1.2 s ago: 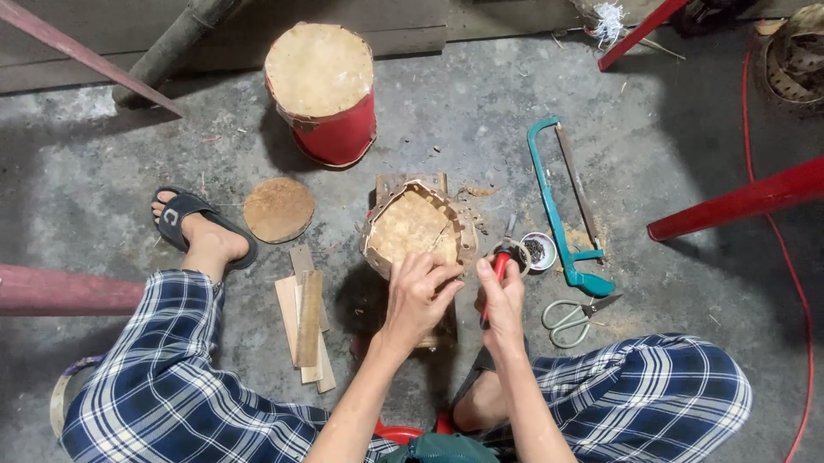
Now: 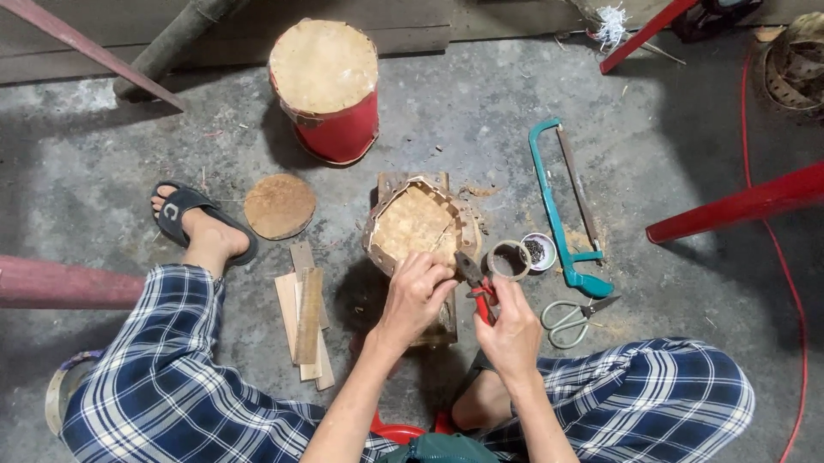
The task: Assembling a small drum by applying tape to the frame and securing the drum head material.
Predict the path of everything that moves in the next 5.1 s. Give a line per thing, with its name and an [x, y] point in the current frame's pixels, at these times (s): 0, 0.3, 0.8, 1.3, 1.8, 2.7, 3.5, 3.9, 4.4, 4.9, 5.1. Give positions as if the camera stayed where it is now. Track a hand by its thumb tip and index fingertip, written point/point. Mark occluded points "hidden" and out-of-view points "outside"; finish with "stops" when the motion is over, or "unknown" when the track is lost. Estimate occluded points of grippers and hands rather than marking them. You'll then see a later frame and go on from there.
red-handled pliers: [478, 286] [486, 282] [474, 279] [476, 274] [492, 285] [508, 273] [498, 257] [489, 249] stops
left hand: [459, 282]/[454, 278] [458, 284]/[449, 284] [457, 284]/[446, 288] [456, 287]/[447, 288] [456, 284]/[446, 286] [453, 279]/[448, 276] [450, 278]/[452, 270] [460, 278]/[452, 272] [460, 271]/[455, 268] [456, 269]/[458, 262] [453, 263]/[456, 258]
right hand: [480, 309]/[484, 280] [488, 306]/[491, 281] [485, 299]/[487, 275] [484, 295]/[489, 270] [491, 293]/[496, 268] [490, 294]/[499, 273] [472, 266]/[480, 256] [457, 258]/[473, 255] [462, 255]/[473, 258] stops

